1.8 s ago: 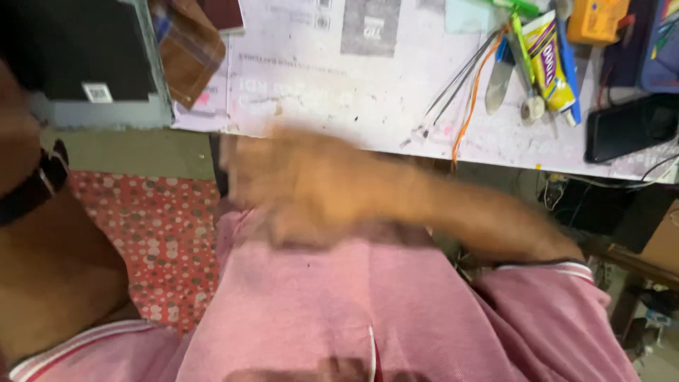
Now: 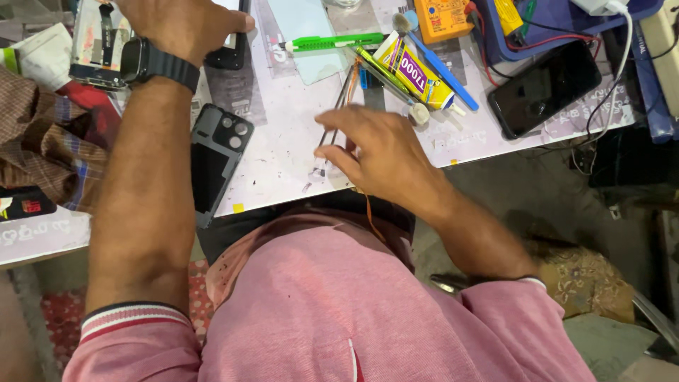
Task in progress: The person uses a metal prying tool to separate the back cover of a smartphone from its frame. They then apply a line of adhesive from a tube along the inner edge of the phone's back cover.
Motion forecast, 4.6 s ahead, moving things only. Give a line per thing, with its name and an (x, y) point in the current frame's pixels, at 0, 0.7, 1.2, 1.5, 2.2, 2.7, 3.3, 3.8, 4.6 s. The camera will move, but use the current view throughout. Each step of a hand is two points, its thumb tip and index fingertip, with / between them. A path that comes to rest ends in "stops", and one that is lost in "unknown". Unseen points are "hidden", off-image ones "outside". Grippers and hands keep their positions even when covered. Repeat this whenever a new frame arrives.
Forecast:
black smartphone with exposed battery: hidden (220, 11) (222, 56) (226, 63) (218, 54) (246, 29) (245, 27) (251, 29) (255, 25)
right hand: (318, 152)/(322, 122) (244, 8)/outside (271, 67)/(241, 57) (271, 74)/(247, 62) (265, 60)/(230, 51) (265, 65)/(239, 20) (265, 64)/(240, 32) (266, 65)/(242, 35) (313, 35)/(247, 46)

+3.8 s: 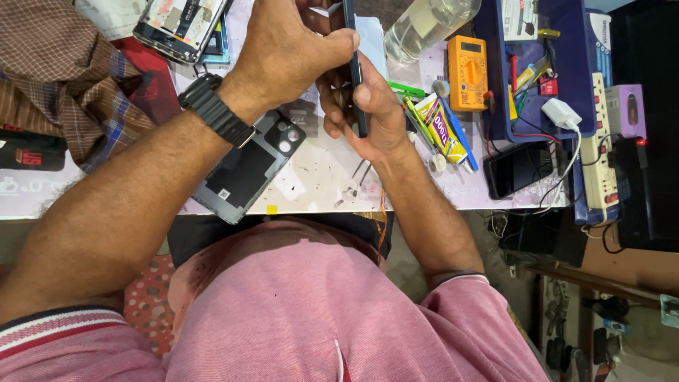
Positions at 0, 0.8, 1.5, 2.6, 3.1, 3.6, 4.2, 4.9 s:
black smartphone with exposed battery: (355, 58) (365, 58) (370, 52) (321, 118) stops
left hand: (352, 36)/(337, 18) (338, 24)/(338, 19) (312, 17)/(317, 2) (277, 83)/(275, 78) unknown
right hand: (363, 93)/(328, 56) (409, 83)/(335, 68) (427, 80)/(324, 50) (441, 183)/(458, 166) (442, 175)/(456, 163) (433, 160)/(438, 150) (389, 136)/(389, 114) (409, 120)/(400, 113)

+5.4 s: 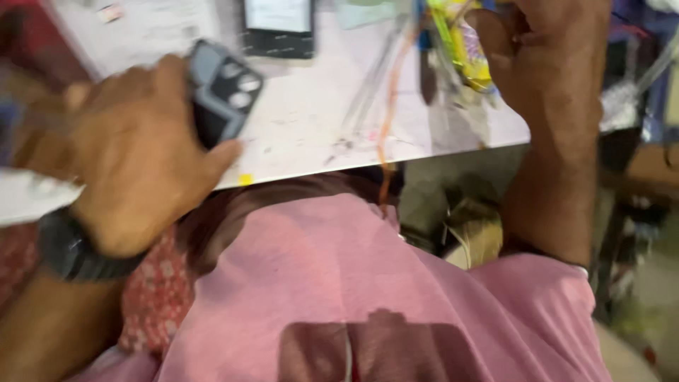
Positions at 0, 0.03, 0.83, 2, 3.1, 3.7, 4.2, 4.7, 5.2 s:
grey phone back cover: (217, 106) (217, 106) (217, 106) (217, 106) (217, 106) (217, 106) (217, 106) (217, 106) (193, 45)
black smartphone with exposed battery: (278, 15) (278, 15) (278, 15) outside outside stops
yellow T7000 glue tube: (469, 45) (469, 45) (431, 49) outside outside (376, 71) (437, 79) (457, 62) (490, 53)
small white glue cap: hidden hidden hidden (419, 92) (376, 85) (277, 104) (333, 85) (343, 63) (352, 46)
left hand: (233, 148)/(178, 82) (230, 149)/(177, 82) (272, 121)/(259, 78) (287, 20)/outside (225, 93)/(155, 47) (292, 111)/(277, 94) (332, 76)/(313, 111) (352, 71)/(326, 76) (239, 71)/(162, 5)
right hand: (493, 15)/outside (503, 18)/outside (437, 88)/(458, 65) (428, 6)/outside (349, 5)/outside (341, 79)/(347, 45) (394, 81)/(403, 54) (428, 60)/(426, 43) (461, 50)/(462, 25)

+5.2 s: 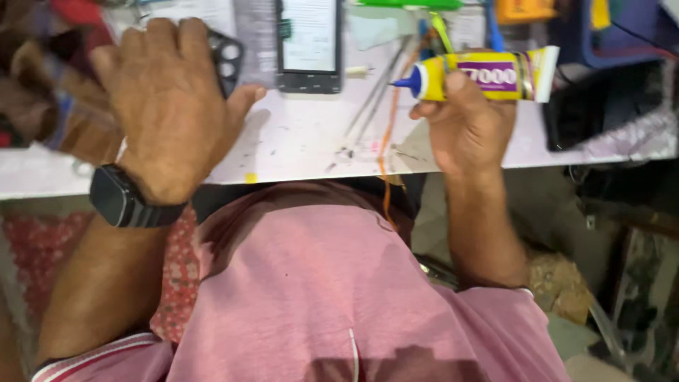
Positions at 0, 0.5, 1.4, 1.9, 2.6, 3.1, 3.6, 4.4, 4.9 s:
grey phone back cover: (221, 69) (212, 93) (206, 77) (219, 75) (211, 75) (187, 99) (190, 100) (196, 93) (208, 90)
yellow T7000 glue tube: (483, 76) (374, 55) (378, 11) outside outside (281, 50) (276, 77) (263, 96) (270, 99)
left hand: (258, 92)/(199, 39) (241, 106)/(180, 60) (205, 30)/(259, 24) (218, 24)/(272, 35) outside/(270, 13) (188, 3)/(266, 1) (197, 8)/(258, 7) (189, 20)/(255, 41) (201, 19)/(261, 34)
right hand: (457, 75)/(460, 54) (348, 66)/(352, 42) (343, 28)/outside outside outside (259, 66)/(259, 23) (249, 85)/(253, 59) (231, 104)/(236, 90) (235, 108)/(244, 88)

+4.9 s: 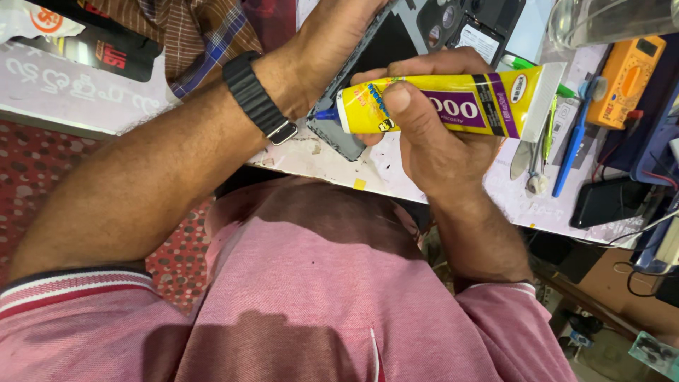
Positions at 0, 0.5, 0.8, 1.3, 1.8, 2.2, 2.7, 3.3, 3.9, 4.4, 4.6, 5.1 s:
grey phone back cover: (380, 62) (348, 91) (379, 60) (364, 63) (345, 122) (342, 125) (342, 126) (334, 126) (337, 121) (335, 121) (351, 88) (366, 90)
yellow T7000 glue tube: (446, 105) (474, 91) (480, 94) (489, 65) (441, 60) (433, 60) (437, 66) (428, 59) (441, 52) (437, 51) (474, 46) (543, 96)
left hand: outside/(421, 21) outside/(416, 18) outside/(416, 15) outside/(412, 17) outside/(418, 24) outside/(418, 24) outside/(417, 25) outside/(423, 23) outside/(425, 25) outside/(428, 23) outside/(428, 20) (367, 25)/(371, 47)
right hand: (400, 94)/(418, 78) (510, 81)/(444, 61) (500, 76)/(451, 61) outside/(493, 61) outside/(447, 41) outside/(429, 57) outside/(432, 63) outside/(420, 54) outside/(429, 50) outside/(423, 49) outside/(471, 6) (590, 79)/(536, 74)

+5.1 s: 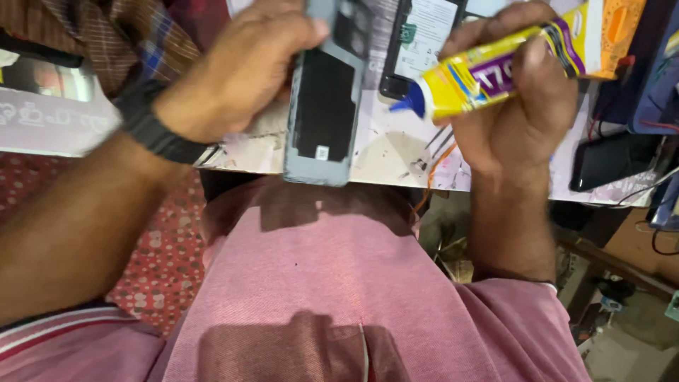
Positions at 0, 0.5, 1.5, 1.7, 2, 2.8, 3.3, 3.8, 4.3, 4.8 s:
grey phone back cover: (329, 90) (309, 84) (314, 82) (320, 68) (321, 69) (336, 70) stops
yellow T7000 glue tube: (504, 70) (477, 35) (410, 57) (421, 57) (425, 76) (367, 88) (364, 87) (348, 102) (359, 92) (361, 87)
left hand: (319, 24)/(328, 46) (298, 68)/(265, 40) (300, 191)/(276, 130) (299, 193)/(274, 129) (307, 192)/(284, 130) (316, 203)/(290, 129) (317, 200)/(292, 128) stops
right hand: (548, 45)/(494, 48) (479, 53)/(470, 22) (381, 63)/(398, 32) (406, 55)/(417, 22) (412, 73)/(420, 50) (338, 95)/(353, 71) (333, 90)/(349, 66) (311, 107)/(311, 75) (314, 104)/(322, 85) (315, 93)/(321, 75)

